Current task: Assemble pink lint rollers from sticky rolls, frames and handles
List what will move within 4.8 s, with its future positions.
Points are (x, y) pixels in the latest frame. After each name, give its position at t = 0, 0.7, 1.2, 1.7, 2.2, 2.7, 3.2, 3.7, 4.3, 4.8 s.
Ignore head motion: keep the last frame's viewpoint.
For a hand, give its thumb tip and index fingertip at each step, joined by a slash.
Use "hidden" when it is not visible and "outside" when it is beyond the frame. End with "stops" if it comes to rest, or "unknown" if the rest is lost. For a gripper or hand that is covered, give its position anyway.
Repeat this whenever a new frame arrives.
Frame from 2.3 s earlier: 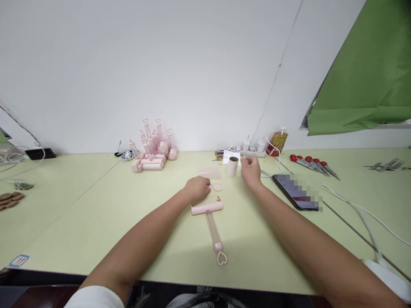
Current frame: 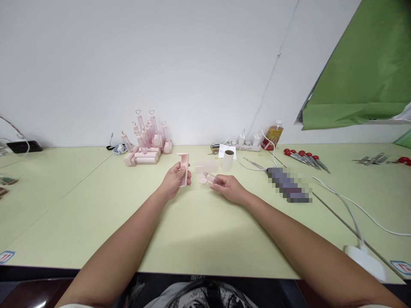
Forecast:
pink roller frame: (184, 170) (199, 176) (203, 179) (210, 174) stops
clear pink handle tube: (211, 179) (199, 203) (199, 203) (202, 194) (202, 191) (203, 186) (204, 187) (205, 182) (205, 190) (203, 192)
left hand: (190, 166)/(190, 167) (196, 178)/(195, 171) (193, 179)/(190, 176) (197, 181)/(200, 174) (194, 181)/(201, 173) (190, 175)/(197, 170) (207, 186)/(210, 182) (201, 185)/(202, 183) (213, 196)/(208, 193) (217, 201)/(209, 202)
right hand: (211, 185)/(218, 188) (203, 210)/(210, 209) (203, 210)/(211, 209) (206, 201)/(213, 200) (206, 199)/(212, 198) (205, 194)/(211, 192) (204, 194)/(207, 192) (211, 179)/(208, 182) (207, 184)/(209, 197) (211, 187)/(214, 197)

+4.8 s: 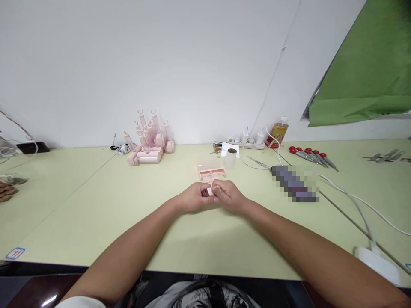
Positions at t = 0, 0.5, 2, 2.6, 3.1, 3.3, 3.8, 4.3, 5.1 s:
clear pink handle tube: (205, 192) (198, 190) (235, 165) stops
pink heart-shaped handle cap: (211, 192) (219, 189) (220, 193) (220, 193) (226, 177) (244, 156) (242, 147) (237, 152) (239, 152)
left hand: (219, 200)/(211, 201) (200, 171)/(200, 177) (212, 189)/(212, 187) (213, 191)/(214, 190) (213, 190)/(213, 191) (213, 191)/(213, 192) (212, 191)/(213, 193) (211, 190)/(212, 192) (154, 155)/(153, 153)
right hand: (213, 186)/(217, 196) (213, 189)/(222, 192) (232, 167)/(235, 169) (235, 167)/(241, 160) (224, 179)/(230, 183) (242, 156)/(245, 160) (239, 148)/(241, 152) (237, 149)/(245, 139) (201, 196)/(201, 192)

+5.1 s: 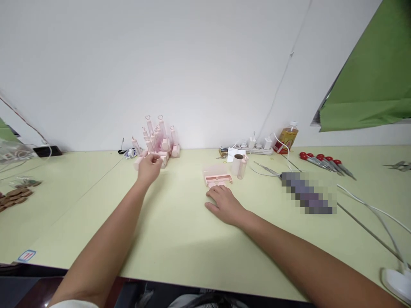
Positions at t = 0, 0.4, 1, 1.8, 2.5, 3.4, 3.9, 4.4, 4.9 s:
pink roller frame with heart handle: (137, 156) (137, 157) (117, 169) (215, 168) (230, 188) (241, 183) (223, 181) (214, 200) (210, 217)
white sticky roll: hidden hidden (124, 171) (206, 184) (211, 192) (225, 187) (208, 178) (204, 184) (208, 198)
clear roller cover: hidden hidden (126, 172) (211, 188) (211, 193) (192, 172) (188, 175) stops
left hand: (160, 160)/(159, 159) (143, 164)/(133, 158) (125, 176)/(105, 173) (196, 174)/(192, 156) (191, 168)/(186, 162) (189, 177)/(191, 164) (208, 171)/(208, 174) (211, 194)/(209, 184) (212, 207)/(213, 202)
right hand: (206, 202)/(207, 199) (207, 205)/(205, 200) (209, 208)/(204, 200) (226, 190)/(218, 178) (231, 176)/(225, 184) (247, 169)/(239, 176) (232, 181)/(226, 179) (222, 186)/(217, 182) (218, 202)/(220, 194)

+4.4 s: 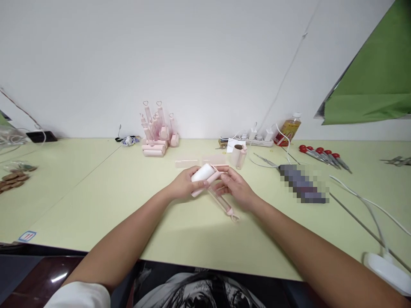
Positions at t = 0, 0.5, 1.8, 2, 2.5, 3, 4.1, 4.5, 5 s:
pink roller frame with heart handle: (212, 188) (207, 204) (206, 197) (210, 198) (216, 198) (216, 200) stops
white sticky roll: (202, 174) (206, 187) (206, 178) (209, 180) (211, 173) (205, 172) stops
round pink end cap: hidden hidden hidden hidden hidden (216, 167) (221, 177) stops
left hand: (209, 183)/(208, 174) (210, 196)/(211, 191) (208, 186)/(211, 181) (212, 185)/(213, 180) (215, 177)/(214, 175) (208, 179)/(205, 168) (203, 173)/(192, 164) (204, 175)/(193, 166) (204, 176)/(191, 168)
right hand: (220, 175)/(216, 172) (216, 191)/(218, 184) (217, 186)/(222, 178) (221, 186)/(224, 178) (223, 182)/(223, 178) (222, 186)/(218, 183) (219, 180)/(216, 172) stops

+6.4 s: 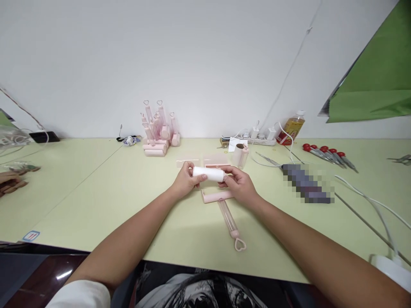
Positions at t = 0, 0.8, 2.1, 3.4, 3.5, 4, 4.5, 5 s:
round pink end cap: (191, 171) (192, 171) (189, 168) (190, 170) (191, 170) (191, 178) (192, 185) (192, 185)
round pink end cap: (225, 176) (225, 176) (225, 176) (223, 175) (224, 173) (224, 180) (226, 175) (219, 183)
left hand: (207, 176)/(194, 170) (207, 176)/(194, 170) (202, 165)/(193, 166) (201, 164)/(198, 171) (201, 165)/(199, 172) (204, 168)/(204, 179) (196, 181)/(192, 183) (215, 187)/(222, 180)
right hand: (221, 177)/(218, 171) (222, 177)/(218, 170) (225, 174)/(225, 167) (223, 174)/(227, 166) (223, 172)/(226, 167) (223, 174)/(221, 181) (225, 170)/(222, 174) (220, 176)/(217, 184)

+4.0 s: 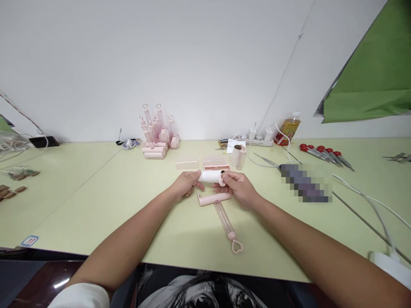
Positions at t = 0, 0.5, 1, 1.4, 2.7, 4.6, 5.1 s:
white sticky roll: (210, 176) (212, 174) (214, 178) (216, 172) (162, 151) (169, 159) (169, 159)
round pink end cap: (222, 180) (225, 175) (218, 183) (186, 173) (182, 184) hidden hidden
left hand: (203, 169)/(203, 180) (195, 183)/(192, 184) (214, 187)/(221, 180) (188, 174)/(187, 176) (153, 147)/(153, 150) (213, 198)/(208, 194) (213, 199)/(206, 196)
right hand: (222, 175)/(220, 181) (223, 170)/(220, 174) (219, 176)/(216, 184) (226, 168)/(220, 172) (220, 179)/(215, 174) (211, 194)/(216, 200) (212, 194)/(218, 200)

